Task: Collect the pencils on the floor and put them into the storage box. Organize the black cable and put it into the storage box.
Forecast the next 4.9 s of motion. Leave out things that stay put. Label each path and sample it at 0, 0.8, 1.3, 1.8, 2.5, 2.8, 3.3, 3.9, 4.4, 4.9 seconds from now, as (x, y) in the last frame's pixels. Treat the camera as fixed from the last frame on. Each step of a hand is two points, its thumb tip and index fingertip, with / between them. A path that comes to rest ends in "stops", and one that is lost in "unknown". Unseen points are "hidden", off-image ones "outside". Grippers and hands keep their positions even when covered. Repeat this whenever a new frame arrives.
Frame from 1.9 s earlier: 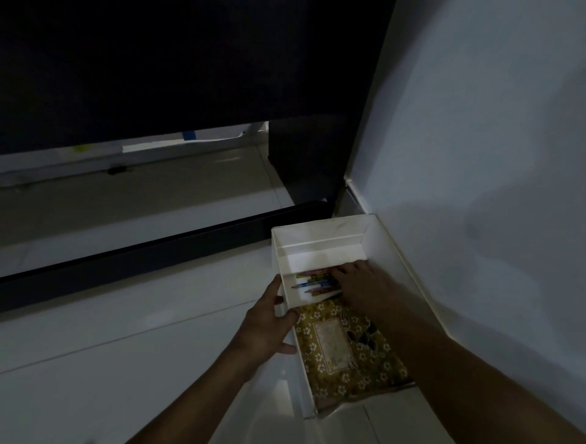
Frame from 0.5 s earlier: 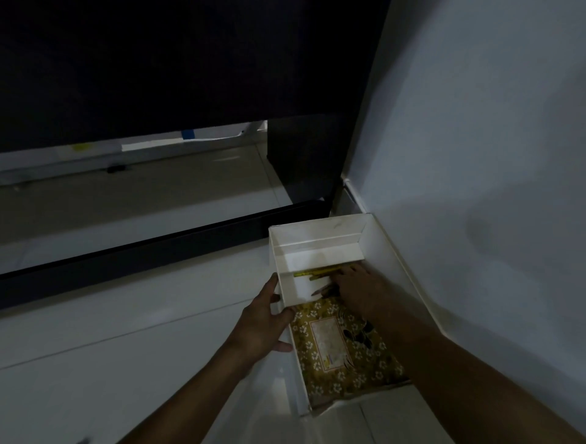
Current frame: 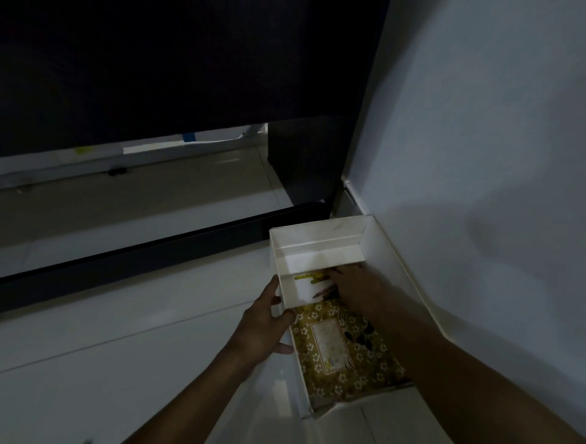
bunch of colored pencils: (320, 282) (322, 286) hidden hidden hidden (333, 296) (270, 356) stops
left hand: (297, 306)/(284, 268) (297, 307)/(282, 269) (298, 307)/(283, 269) (297, 308)/(283, 269) (299, 308)/(283, 269) (279, 291)/(268, 274) (101, 354)/(120, 333) outside outside outside
right hand: (337, 285)/(329, 269) (339, 283)/(332, 269) (353, 282)/(355, 279) (359, 288)/(361, 287) (319, 288)/(337, 297) (327, 277)/(342, 291) (262, 281)/(276, 281) unknown

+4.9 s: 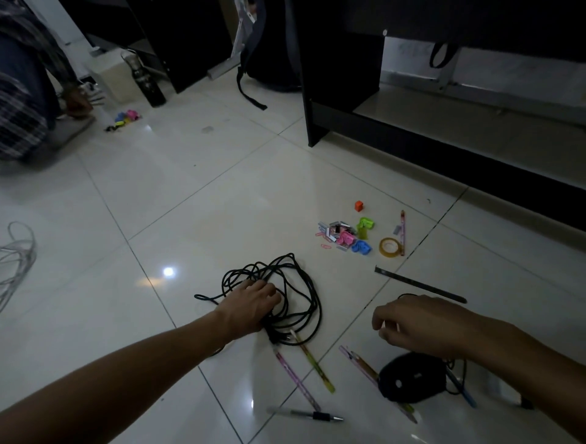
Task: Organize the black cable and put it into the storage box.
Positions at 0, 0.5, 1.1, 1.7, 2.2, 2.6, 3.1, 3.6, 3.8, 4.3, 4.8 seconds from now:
coiled black cable: (275, 298) (270, 299) (263, 301) (377, 235) (515, 299) outside outside outside outside outside outside
left hand: (265, 317)/(279, 293) (257, 333)/(260, 305) (257, 330)/(260, 303) (424, 224)/(433, 210) (583, 285)/(572, 260) outside outside outside outside outside outside
right hand: (376, 328)/(368, 325) (391, 326)/(383, 321) (415, 320)/(406, 317) (474, 235)/(459, 161) (585, 277)/(552, 236) outside outside unknown

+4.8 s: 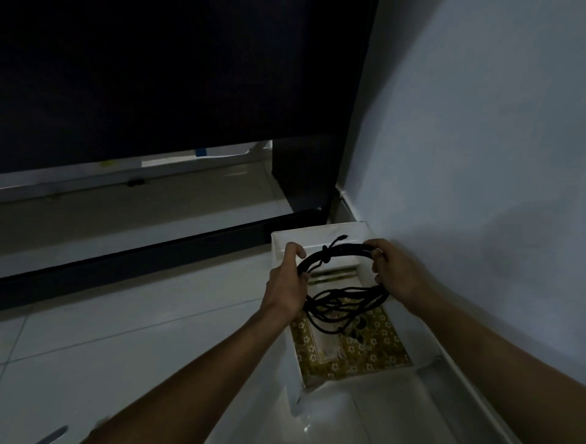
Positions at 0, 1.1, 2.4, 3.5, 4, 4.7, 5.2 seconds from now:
coiled black cable: (341, 284) (343, 303) (320, 263) (299, 267) (294, 276) (335, 260) (372, 219)
left hand: (303, 270)/(305, 256) (309, 272)/(325, 257) (320, 247)/(304, 218) (296, 235)/(269, 221) (301, 246)/(258, 216) (326, 255)/(277, 221) (329, 277)/(327, 276)
right hand: (375, 248)/(362, 246) (365, 290)/(366, 266) (316, 281)/(325, 219) (287, 264)/(306, 231) (268, 284)/(286, 245) (332, 280)/(320, 259) (351, 221)/(354, 220)

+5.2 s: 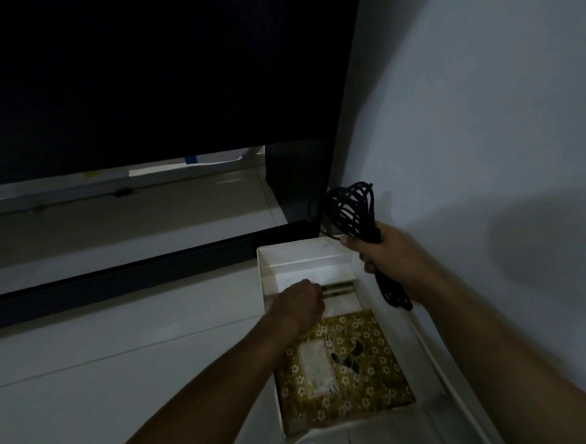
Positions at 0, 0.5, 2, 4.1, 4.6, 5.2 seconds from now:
bunch of colored pencils: (336, 288) (339, 279) (347, 282) hidden hidden hidden
coiled black cable: (364, 233) (357, 232) (365, 248) (305, 300) (319, 306) (320, 308)
left hand: (320, 297)/(318, 295) (331, 304)/(322, 292) (334, 300)/(322, 292) (329, 338)/(327, 326) (319, 293)/(319, 284) (318, 315)/(306, 298)
right hand: (341, 237)/(345, 235) (334, 240)/(337, 238) (339, 255)/(344, 252) (312, 316)/(303, 291) (310, 324)/(307, 293) (318, 318)/(311, 290)

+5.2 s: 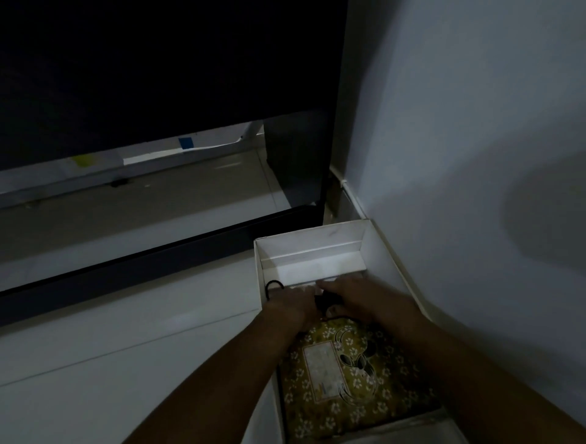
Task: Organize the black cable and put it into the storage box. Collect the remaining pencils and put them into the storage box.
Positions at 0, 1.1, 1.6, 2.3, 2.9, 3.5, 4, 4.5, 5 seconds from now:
coiled black cable: (325, 301) (328, 320) (327, 312) hidden hidden hidden hidden hidden hidden
left hand: (324, 308)/(311, 289) (349, 340)/(321, 314) (324, 309)/(306, 267) outside outside outside outside outside outside
right hand: (325, 311)/(316, 281) (332, 319)/(325, 307) (332, 292)/(325, 275) unknown

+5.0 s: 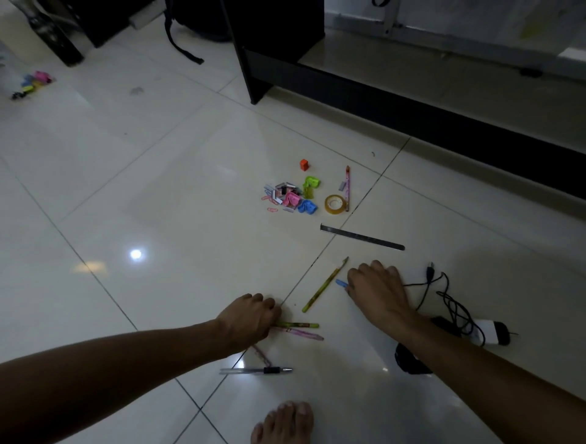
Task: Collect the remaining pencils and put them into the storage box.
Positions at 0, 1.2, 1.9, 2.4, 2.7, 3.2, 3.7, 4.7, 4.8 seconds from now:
yellow-green pencil: (325, 285) (365, 235) (358, 290) (328, 274) (327, 273) (380, 234) (465, 225) (544, 244) (543, 241)
blue pencil: (344, 286) (392, 262) (368, 292) (344, 311) (340, 315) (374, 284) (433, 277) (503, 294) (501, 292)
small bunch of pink and green pencils: (291, 327) (345, 285) (353, 312) (336, 309) (333, 307) (373, 262) (448, 249) (524, 273) (525, 272)
pink-purple pencil: (261, 355) (261, 355) (261, 355) (248, 351) (247, 340) (342, 246) (440, 227) (550, 262) (556, 262)
pink pencil with red end: (348, 189) (348, 189) (348, 189) (348, 189) (348, 189) (348, 189) (348, 187) (397, 187) (431, 197)
left hand: (268, 318)/(272, 310) (324, 267)/(327, 266) (328, 283)/(325, 273) (233, 339)/(245, 320) (237, 324)/(241, 316) (338, 255)/(344, 256) (348, 194)/(345, 196) (394, 199)/(388, 197) (426, 211)/(423, 209)
right hand: (348, 280)/(354, 280) (353, 243)/(359, 249) (336, 297)/(330, 312) (309, 285)/(322, 287) (305, 283)/(301, 288) (348, 228)/(346, 236) (434, 219)/(425, 233) (496, 244)/(494, 245) (498, 240)/(491, 243)

